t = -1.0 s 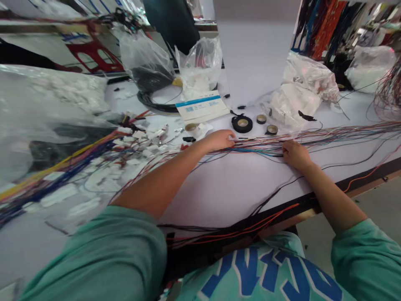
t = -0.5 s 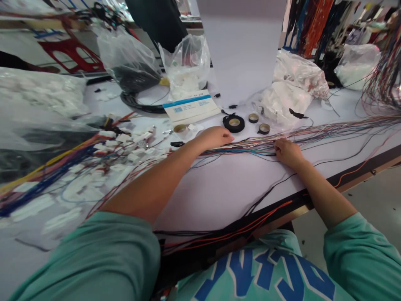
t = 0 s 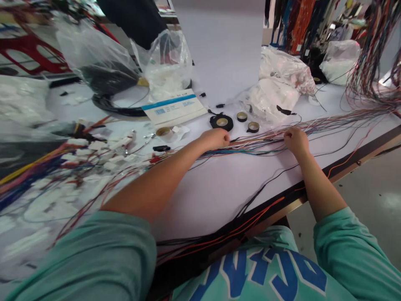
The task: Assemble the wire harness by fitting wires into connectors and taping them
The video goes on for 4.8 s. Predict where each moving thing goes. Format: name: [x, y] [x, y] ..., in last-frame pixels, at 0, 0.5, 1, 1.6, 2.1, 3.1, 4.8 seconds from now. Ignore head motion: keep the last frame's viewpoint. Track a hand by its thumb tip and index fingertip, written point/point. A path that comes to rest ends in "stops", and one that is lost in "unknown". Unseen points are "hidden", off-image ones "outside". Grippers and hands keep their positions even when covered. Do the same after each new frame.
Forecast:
multicolored wire bundle: [257, 143] [257, 143] [250, 145] [262, 144] [262, 145] [273, 142] [266, 150]
left hand: [227, 145]/[226, 147] [231, 135]/[230, 135] [237, 143]/[236, 146] [252, 141]/[250, 143] [250, 142]/[248, 146] [248, 141]/[247, 142] [243, 142]/[240, 155]
right hand: [288, 137]/[283, 138] [287, 139]/[281, 137] [265, 138]/[262, 137] [278, 136]/[274, 139] [279, 137]/[275, 138] [319, 129]/[311, 127] [394, 112]/[390, 114]

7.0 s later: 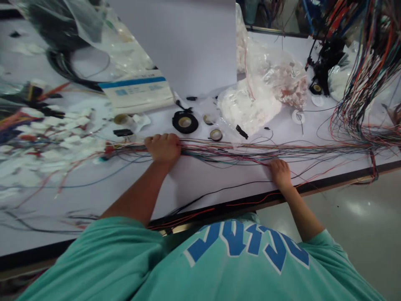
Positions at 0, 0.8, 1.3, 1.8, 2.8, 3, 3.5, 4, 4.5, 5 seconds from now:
multicolored wire bundle: [226, 153] [226, 137] [226, 138] [226, 143] [214, 144] stops
long dark red wires: hidden hidden outside outside [18, 267] [14, 254] [90, 209] [114, 188] [100, 204] [134, 193]
left hand: [177, 138]/[174, 141] [176, 127]/[178, 125] [172, 148]/[179, 133] [173, 154]/[181, 139] outside outside outside outside/[36, 190] [18, 250]/[36, 253] [105, 214]/[121, 207]

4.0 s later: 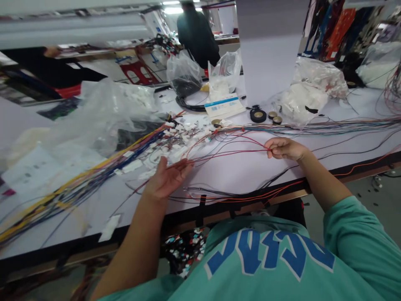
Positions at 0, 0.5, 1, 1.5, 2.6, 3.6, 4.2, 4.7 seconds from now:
long dark red wires: [229, 153] [231, 155] [248, 150] [201, 163] [204, 163] [186, 169] [188, 167] [185, 169]
short red lead with white tag: hidden hidden hidden hidden hidden [220, 143] [217, 146] [208, 148]
left hand: [165, 158]/[184, 158] [192, 181]/[193, 192] [245, 151]/[244, 156] [246, 159]/[250, 164] [166, 135]/[165, 140] [232, 147]/[229, 149] [233, 149]/[232, 151] [226, 146]/[224, 150]
right hand: [273, 153]/[265, 148] [272, 152]/[262, 147] [267, 153]/[262, 148] [259, 156]/[254, 145] [238, 156]/[240, 155] [238, 148]/[243, 150] [236, 151]/[240, 153] [238, 147]/[240, 153]

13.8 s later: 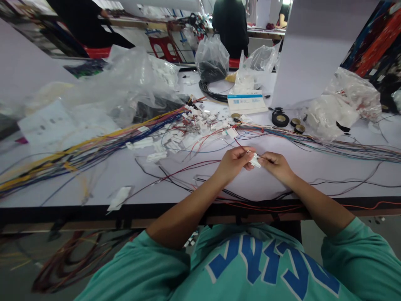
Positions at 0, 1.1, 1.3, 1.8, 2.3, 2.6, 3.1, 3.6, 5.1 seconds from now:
long dark red wires: [210, 161] [209, 162] [208, 161] [265, 160] [265, 161] [268, 165] [269, 166] [266, 165] [267, 175]
short red lead with white tag: [239, 145] [235, 147] [232, 143] [229, 143] [227, 140] [228, 142] [228, 142] [231, 143] hidden
white connector sleeve: [255, 160] [252, 156] [253, 152] [249, 151] [250, 147] [250, 150] [250, 150] [249, 154] [248, 171]
long orange wire: [276, 208] [276, 208] [276, 208] [276, 208] [276, 208] [276, 208] [305, 213] outside [296, 164]
left hand: [257, 155]/[257, 155] [260, 158]/[254, 156] [257, 152]/[250, 150] [244, 145]/[246, 146] [240, 137]/[248, 142] [241, 142]/[249, 148] [239, 143]/[248, 149] [243, 148]/[249, 151] [247, 148]/[243, 137]
right hand: [255, 162]/[259, 166] [259, 156]/[260, 167] [263, 158]/[260, 159] [287, 138]/[286, 138] [293, 192]/[292, 192] [300, 183]/[295, 179] [317, 204]/[318, 206] outside [292, 162]/[294, 160]

